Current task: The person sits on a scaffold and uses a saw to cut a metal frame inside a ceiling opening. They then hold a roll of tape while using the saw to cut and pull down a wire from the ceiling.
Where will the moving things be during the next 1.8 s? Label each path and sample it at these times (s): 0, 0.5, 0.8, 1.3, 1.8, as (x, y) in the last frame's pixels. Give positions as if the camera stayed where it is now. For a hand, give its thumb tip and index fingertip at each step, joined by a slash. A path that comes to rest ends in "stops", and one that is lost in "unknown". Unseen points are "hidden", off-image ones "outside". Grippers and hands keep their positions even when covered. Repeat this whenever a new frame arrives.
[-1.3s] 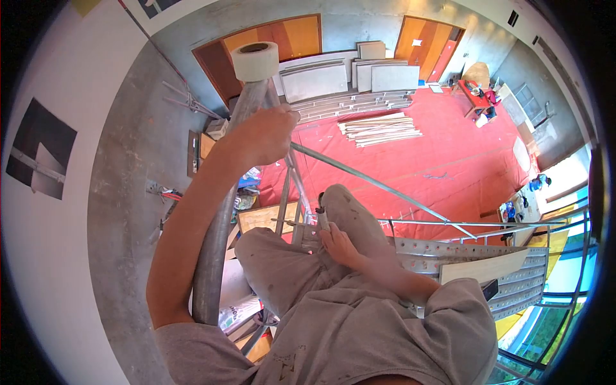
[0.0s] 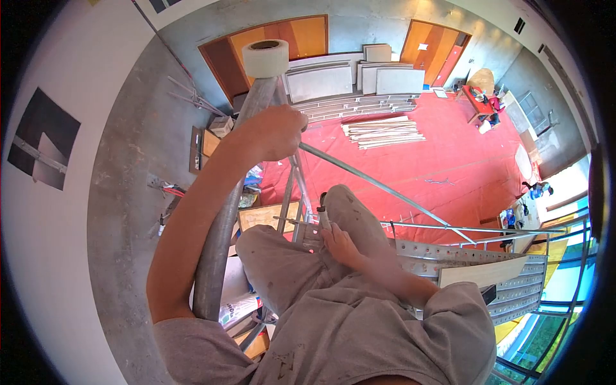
left hand: (292, 135)/(290, 134) (292, 136)/(291, 135) (293, 135)/(294, 134) (291, 136)/(291, 134) (290, 131)/(296, 120)

